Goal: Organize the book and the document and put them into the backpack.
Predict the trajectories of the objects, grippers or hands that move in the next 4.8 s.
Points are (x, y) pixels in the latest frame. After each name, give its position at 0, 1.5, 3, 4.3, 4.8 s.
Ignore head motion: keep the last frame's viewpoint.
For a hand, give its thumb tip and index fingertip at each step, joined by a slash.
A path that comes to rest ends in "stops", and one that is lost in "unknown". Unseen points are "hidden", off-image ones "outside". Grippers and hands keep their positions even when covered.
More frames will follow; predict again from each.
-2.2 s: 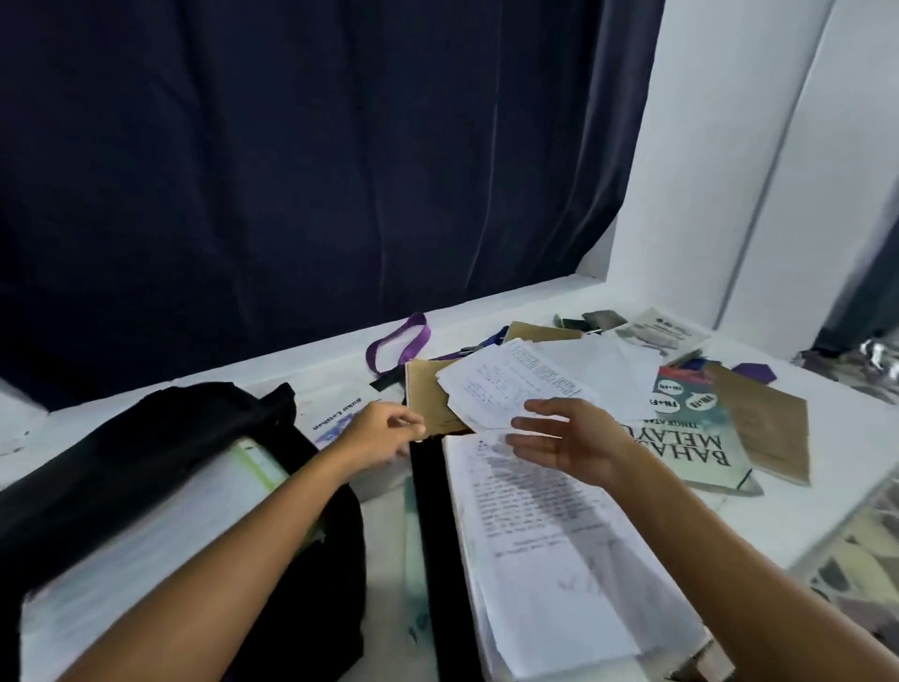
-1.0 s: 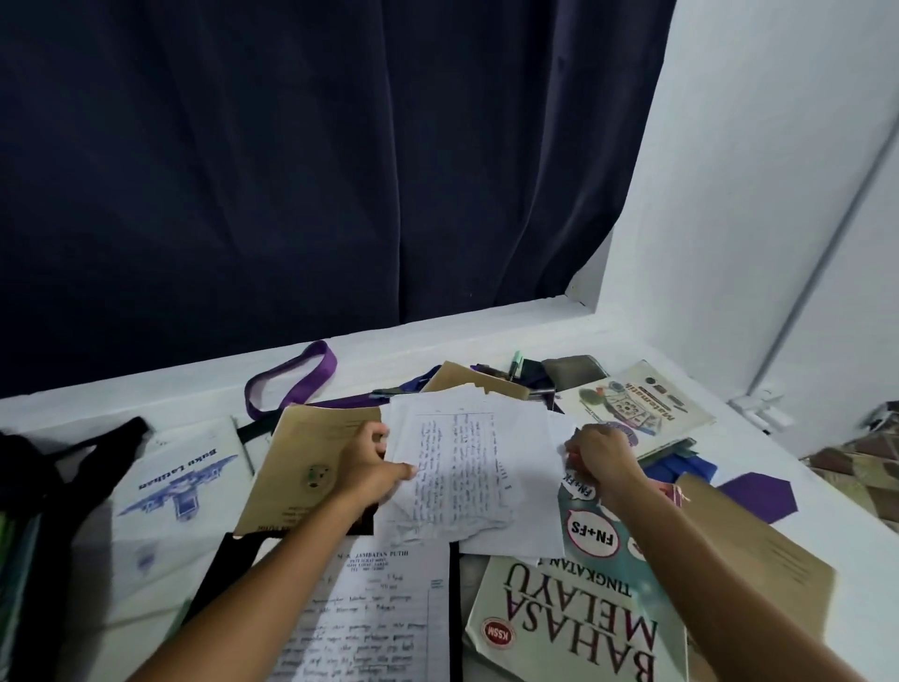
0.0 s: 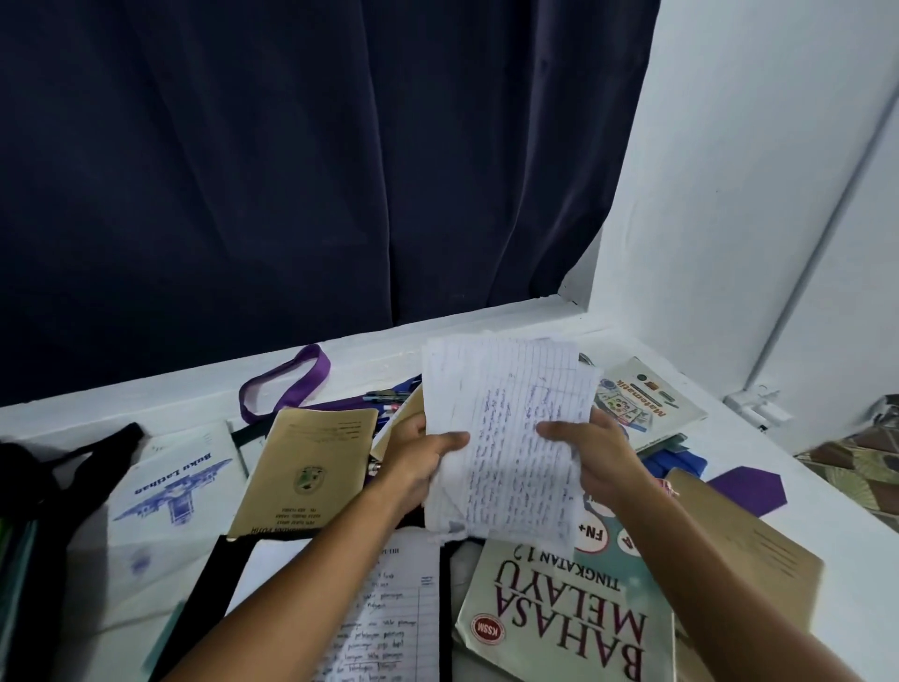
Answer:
stack of handwritten loose papers: (506, 442) (573, 451) (616, 406) (362, 490) (491, 561)
left hand: (467, 441)/(462, 418) (546, 449)/(536, 426) (539, 451)/(534, 432) (335, 528)/(325, 494) outside
right hand: (541, 436)/(536, 410) (595, 460)/(598, 459) (606, 422)/(614, 402) (378, 520)/(384, 471) (521, 588)/(519, 526)

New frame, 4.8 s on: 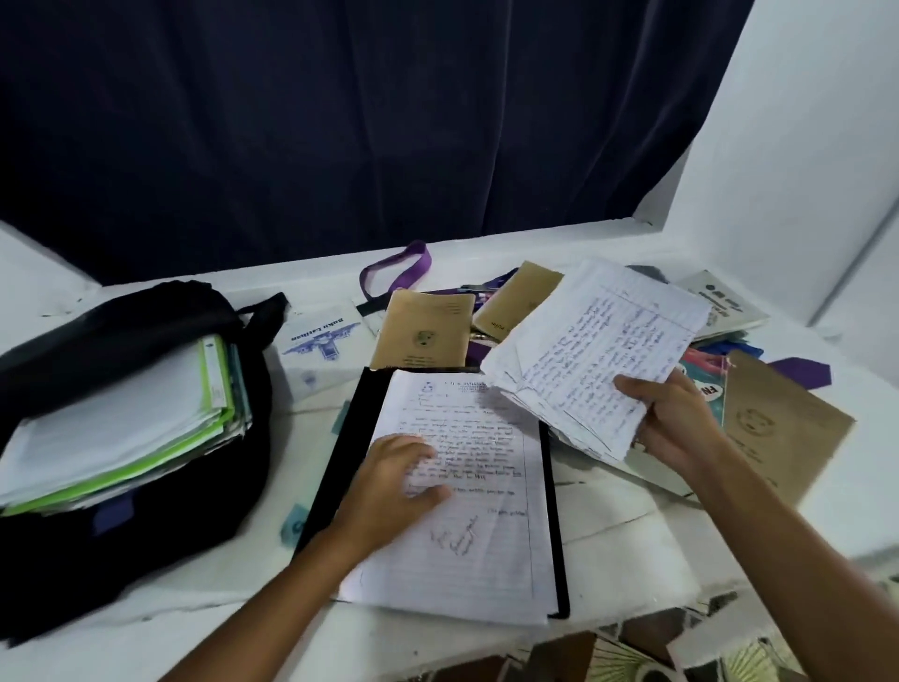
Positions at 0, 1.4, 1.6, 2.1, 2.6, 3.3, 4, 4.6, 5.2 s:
stack of handwritten loose papers: (597, 356) (453, 488) (453, 488) (453, 485) (486, 472) (587, 478) (590, 481) (595, 434) (607, 370)
black folder with clear cover: (442, 492) (437, 497) (440, 497) (442, 487) (471, 473) (575, 480) (576, 504) stops
left hand: (450, 486)/(433, 458) (389, 509)/(375, 462) (395, 538)/(382, 456) (404, 543)/(382, 457) (433, 535)/(406, 455) (547, 485)/(506, 460) (555, 436)/(515, 400) (558, 416)/(557, 385) (565, 362)/(554, 345)
right hand: (613, 384)/(613, 346) (544, 435)/(552, 457) (546, 430)/(549, 458) (494, 477)/(490, 439) (525, 476)/(517, 437) (629, 475)/(643, 451) (658, 434)/(643, 441) (627, 431)/(634, 398) (623, 400)/(620, 390)

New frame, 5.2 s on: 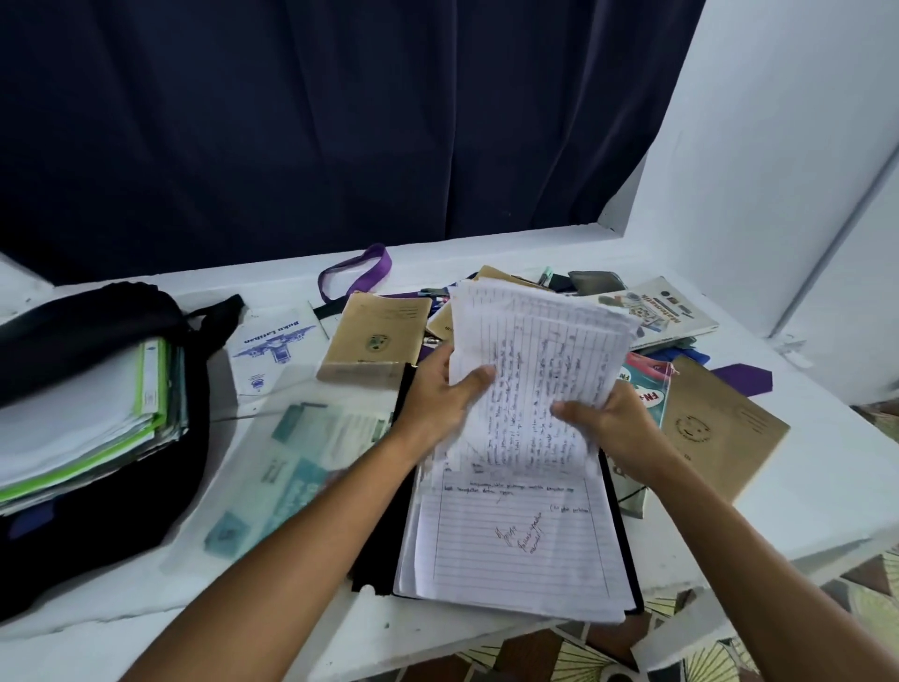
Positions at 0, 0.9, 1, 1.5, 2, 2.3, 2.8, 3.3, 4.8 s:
stack of handwritten loose papers: (534, 377) (465, 422) (462, 428) (463, 463) (469, 475) (471, 479) (421, 436) (365, 452) (312, 451)
black folder with clear cover: (499, 506) (499, 506) (499, 506) (499, 506) (499, 506) (504, 504) (494, 506) (492, 481) (488, 477)
left hand: (492, 368)/(485, 351) (352, 489)/(343, 441) (354, 474)/(343, 444) (349, 492)/(345, 448) (345, 488)/(344, 446) (339, 468)/(346, 445) (324, 445)/(337, 423) (324, 443)/(338, 424) (238, 425)/(249, 425)
right hand: (552, 406)/(550, 397) (488, 437)/(477, 415) (486, 443)/(474, 421) (478, 470)/(464, 446) (484, 480)/(467, 461) (487, 475)/(466, 466) (443, 440)/(430, 424) (380, 464)/(375, 447) (370, 444)/(349, 445)

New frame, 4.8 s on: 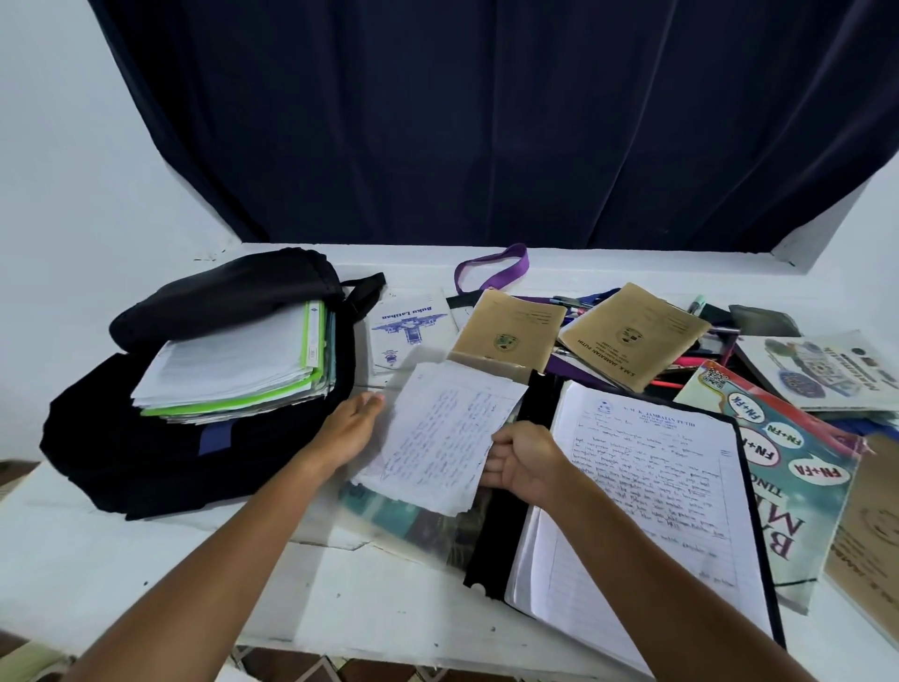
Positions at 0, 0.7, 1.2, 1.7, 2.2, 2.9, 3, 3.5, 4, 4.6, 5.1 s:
stack of handwritten loose papers: (440, 436) (426, 427) (426, 430) (524, 392) (572, 449) (669, 500) (670, 500) (696, 445) (532, 341) (504, 397) (505, 357)
black folder with clear cover: (625, 513) (619, 515) (624, 514) (626, 531) (646, 538) (665, 537) (665, 537) (679, 451) (513, 336) (490, 358) (528, 307)
left hand: (381, 395)/(386, 396) (368, 382)/(383, 398) (382, 405)/(381, 415) (554, 371)/(529, 374) (518, 354)/(523, 376) (594, 437)/(562, 450) (603, 449)/(578, 441) (615, 408)/(606, 362) (441, 344)/(422, 304) (430, 367)/(419, 332) (413, 367)/(367, 366)
right hand: (494, 443)/(472, 438) (505, 406)/(486, 429) (510, 399)/(507, 404) (573, 330)/(519, 372) (636, 389)/(607, 405) (736, 484)/(758, 513) (738, 486)/(759, 514) (784, 461)/(732, 420) (584, 356)/(582, 339) (546, 390)/(540, 356) (550, 346)/(558, 328)

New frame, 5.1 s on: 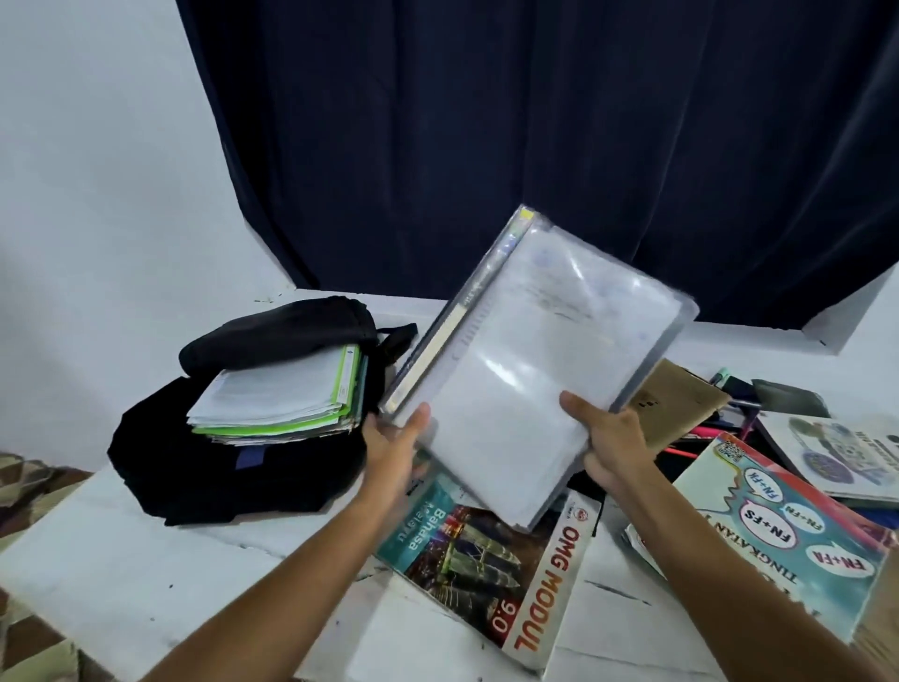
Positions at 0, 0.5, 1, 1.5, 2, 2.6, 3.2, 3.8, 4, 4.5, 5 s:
stack of handwritten loose papers: (513, 408) (456, 374) (375, 416) (289, 396) (244, 401) (234, 365) (258, 350) hidden hidden hidden hidden
black folder with clear cover: (534, 363) (484, 352) (405, 419) (317, 403) (269, 414) (257, 373) (275, 360) (267, 385) stops
OMG Modul workbook: (485, 555) (485, 555) (485, 555) (485, 555) (485, 555) (485, 555) (485, 555) (485, 555) (485, 555) (472, 533) (469, 528)
black backpack: (253, 415) (253, 415) (253, 415) (253, 415) (257, 423) (261, 418) (273, 421) (262, 411) stops
left hand: (427, 409)/(388, 406) (402, 391)/(384, 371) (309, 390)/(319, 368) (253, 357)/(248, 361) (259, 354)/(258, 324) (250, 298)/(234, 308) (247, 302)/(231, 309) (320, 342)/(327, 335) (408, 431)/(419, 416) (497, 496)/(504, 442) (492, 494)/(496, 455)
right hand: (554, 400)/(564, 385) (676, 325)/(580, 327) (507, 460)/(474, 420) (365, 456)/(378, 420) (270, 480)/(327, 448) (242, 413)/(262, 396) (253, 378)/(275, 377) (330, 403)/(324, 404) (490, 457)/(488, 448) (550, 507)/(565, 469) (548, 492)/(588, 453)

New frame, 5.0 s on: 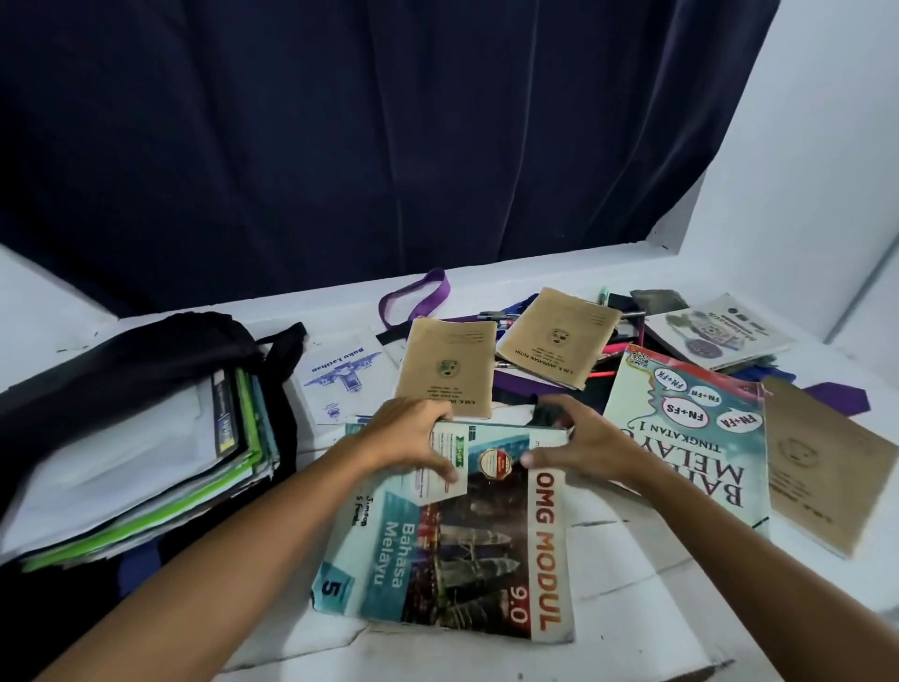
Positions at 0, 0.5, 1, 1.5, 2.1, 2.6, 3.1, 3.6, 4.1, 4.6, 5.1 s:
OMG Modul workbook: (449, 527) (389, 416) (178, 465) (168, 474) (213, 468) (184, 420) (172, 396) (175, 431) (175, 431) hidden hidden
green Bahasa Melayu textbook: (688, 439) (688, 439) (688, 439) (688, 439) (688, 439) (688, 439) (688, 439) (688, 439) (688, 439) (674, 443) (668, 421)
black backpack: (140, 485) (140, 485) (140, 485) (198, 512) (241, 502) (256, 494) (275, 489) (250, 487) (246, 404) stops
left hand: (461, 483)/(448, 439) (380, 373)/(369, 335) (121, 361)/(118, 361) (85, 384)/(96, 366) (110, 402)/(110, 368) (80, 342)/(52, 361) (79, 352)/(21, 369) (127, 353)/(139, 339) (480, 396)/(486, 391) (636, 417)/(618, 395) (618, 392)/(599, 383)
right hand: (519, 460)/(537, 406) (482, 438)/(455, 392) (227, 469)/(231, 429) (150, 498)/(203, 446) (171, 495)/(240, 437) (155, 441)/(162, 423) (109, 419)/(132, 398) (112, 442)/(126, 438) (607, 403)/(593, 400) (773, 472)/(771, 474) (731, 427)/(734, 402)

